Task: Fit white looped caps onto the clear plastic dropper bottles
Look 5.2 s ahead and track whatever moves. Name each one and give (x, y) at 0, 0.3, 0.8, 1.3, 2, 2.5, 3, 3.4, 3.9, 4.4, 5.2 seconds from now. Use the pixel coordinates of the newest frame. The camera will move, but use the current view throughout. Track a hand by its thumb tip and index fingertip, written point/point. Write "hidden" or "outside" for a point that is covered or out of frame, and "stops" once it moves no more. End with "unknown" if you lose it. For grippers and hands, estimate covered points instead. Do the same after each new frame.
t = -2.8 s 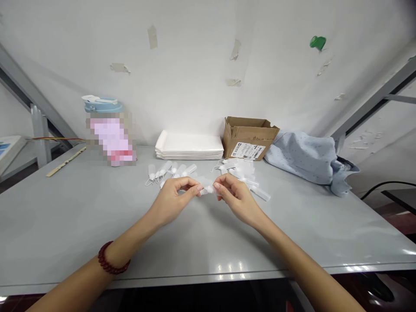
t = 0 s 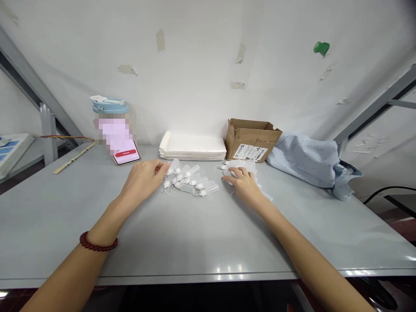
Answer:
clear dropper bottle with white looped cap: hidden (232, 176) (222, 181) (217, 183) (214, 185) (213, 185) (213, 186) (211, 187) (214, 185) (220, 183) (215, 187)
left hand: (170, 164)/(164, 177) (169, 162)/(166, 172) (208, 192)/(215, 179) (200, 180)/(201, 174) (205, 185)/(207, 184) (206, 185)/(206, 184) (204, 187)/(205, 186) (204, 189)/(204, 190) (205, 187)/(206, 185) (200, 182)/(201, 186) (199, 187)/(203, 186)
right hand: (238, 183)/(223, 179) (238, 177)/(226, 173) (222, 183)/(216, 177) (220, 187)/(212, 181) (217, 190)/(210, 181) (216, 190)/(210, 181) (217, 191)/(209, 183) (220, 191)/(207, 187) (218, 191)/(210, 182) (221, 187)/(216, 182) (218, 193)/(211, 185)

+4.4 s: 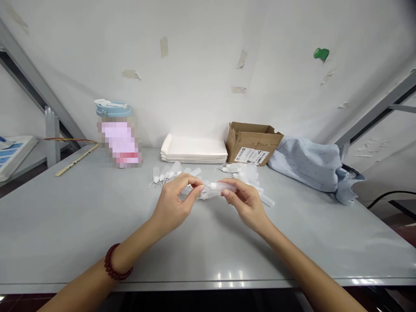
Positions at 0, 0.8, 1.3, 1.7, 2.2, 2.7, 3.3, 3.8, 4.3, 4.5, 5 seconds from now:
clear dropper bottle with white looped cap: (222, 186) (217, 191) (220, 189) (217, 193) (217, 195) (221, 187) (220, 191) (224, 187) (220, 191) (220, 192) (224, 188)
left hand: (201, 186)/(203, 190) (201, 191)/(205, 190) (200, 189)/(203, 189) (199, 193)/(202, 197) (200, 194)/(203, 199) (202, 188)/(204, 187) (202, 191)/(206, 193) (202, 190)/(207, 184) (200, 188)/(206, 191) (200, 190)/(206, 194) (204, 191)/(209, 184)
right hand: (223, 191)/(217, 186) (219, 197)/(213, 189) (219, 195)/(213, 187) (217, 198)/(211, 191) (217, 198)/(211, 193) (220, 192)/(215, 186) (220, 195)/(214, 191) (223, 192)/(217, 186) (219, 196)/(214, 190) (219, 196)/(213, 192) (223, 193)/(217, 186)

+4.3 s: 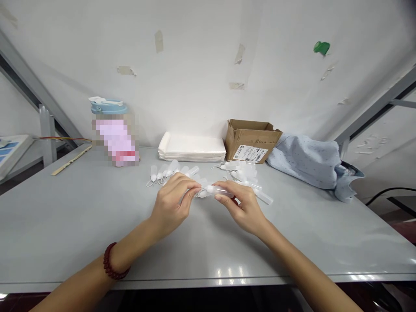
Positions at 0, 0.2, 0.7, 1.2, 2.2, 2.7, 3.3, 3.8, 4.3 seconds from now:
clear dropper bottle with white looped cap: hidden hidden hidden hidden (241, 178) (237, 173) (222, 181) (220, 184) (220, 184)
left hand: (197, 187)/(203, 190) (197, 189)/(203, 193) (201, 190)/(206, 182) (183, 178)/(184, 181) (183, 175)/(186, 180) (187, 176)/(190, 176) (198, 185)/(202, 187) (200, 183)/(202, 189) (200, 182)/(201, 190)
right hand: (216, 194)/(211, 188) (216, 195)/(210, 190) (220, 191)/(214, 184) (235, 183)/(232, 177) (239, 179)/(240, 182) (237, 172)/(233, 174) (229, 179)/(225, 188) (228, 178)/(231, 194) (227, 179)/(229, 195)

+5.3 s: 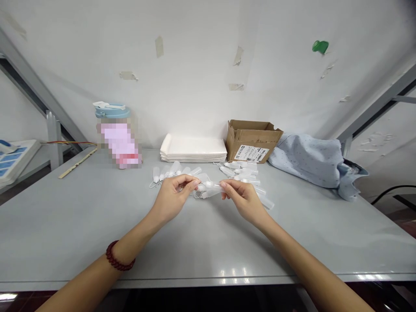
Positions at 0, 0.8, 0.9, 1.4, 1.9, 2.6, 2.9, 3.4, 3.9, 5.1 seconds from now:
clear dropper bottle with white looped cap: (215, 185) (216, 186) (216, 186) (216, 190) (221, 186) (220, 186) (219, 189) (208, 179) (205, 181) hidden
clear dropper bottle with white looped cap: hidden hidden hidden hidden hidden hidden hidden hidden (245, 176) (228, 179)
left hand: (199, 181)/(200, 187) (201, 187)/(203, 195) (202, 187)/(203, 196) (203, 191)/(201, 201) (204, 187)/(205, 196) (201, 187)/(202, 196) (202, 190)/(203, 198) (193, 183)/(194, 189) (191, 181)/(192, 186) (196, 182)/(198, 173)
right hand: (223, 184)/(221, 197) (223, 182)/(221, 192) (222, 183)/(219, 189) (221, 186)/(218, 194) (227, 179)/(230, 196) (222, 187)/(219, 189) (221, 188)/(219, 192) (228, 181)/(223, 172) (249, 178)/(236, 172) (232, 180)/(221, 178)

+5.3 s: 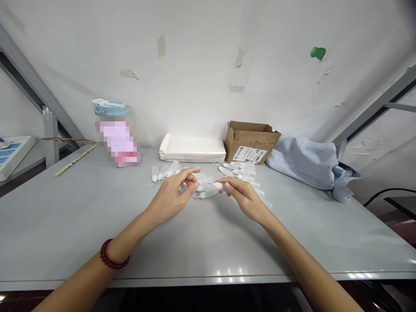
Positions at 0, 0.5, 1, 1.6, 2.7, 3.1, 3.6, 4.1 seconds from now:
clear dropper bottle with white looped cap: (222, 185) (219, 189) (219, 190) (219, 190) (216, 195) (214, 196) (218, 192) (219, 186)
left hand: (197, 183)/(201, 175) (201, 190)/(203, 195) (203, 191)/(205, 196) (204, 192)/(206, 197) (203, 197)/(205, 202) (204, 196)/(207, 202) (203, 193)/(206, 195) (200, 186)/(201, 195)
right hand: (225, 183)/(214, 185) (221, 186)/(214, 191) (220, 187)/(213, 192) (220, 186)/(214, 193) (216, 191)/(213, 199) (215, 192)/(212, 200) (218, 184)/(219, 198) (218, 186)/(216, 189)

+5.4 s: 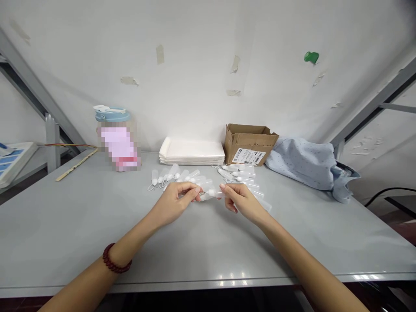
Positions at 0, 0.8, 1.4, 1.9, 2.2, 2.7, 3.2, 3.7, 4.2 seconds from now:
clear dropper bottle with white looped cap: (217, 193) (217, 193) (215, 198) (192, 175) (183, 167) hidden hidden hidden hidden
clear dropper bottle with white looped cap: hidden hidden hidden hidden (245, 191) (238, 190) (225, 188) (223, 196) (222, 197)
left hand: (201, 189)/(201, 202) (200, 193)/(202, 195) (200, 199)/(203, 203) (191, 184)/(194, 188) (175, 174)/(176, 177) (194, 188)/(196, 194) (196, 188)/(196, 166) (199, 190)/(205, 193) (204, 194)/(208, 197)
right hand: (221, 184)/(222, 202) (219, 183)/(220, 202) (213, 190)/(224, 206) (227, 181)/(229, 190) (241, 182)/(244, 185) (238, 194)/(236, 188) (224, 189)/(220, 188) (222, 191)/(216, 197) (221, 190)/(218, 200)

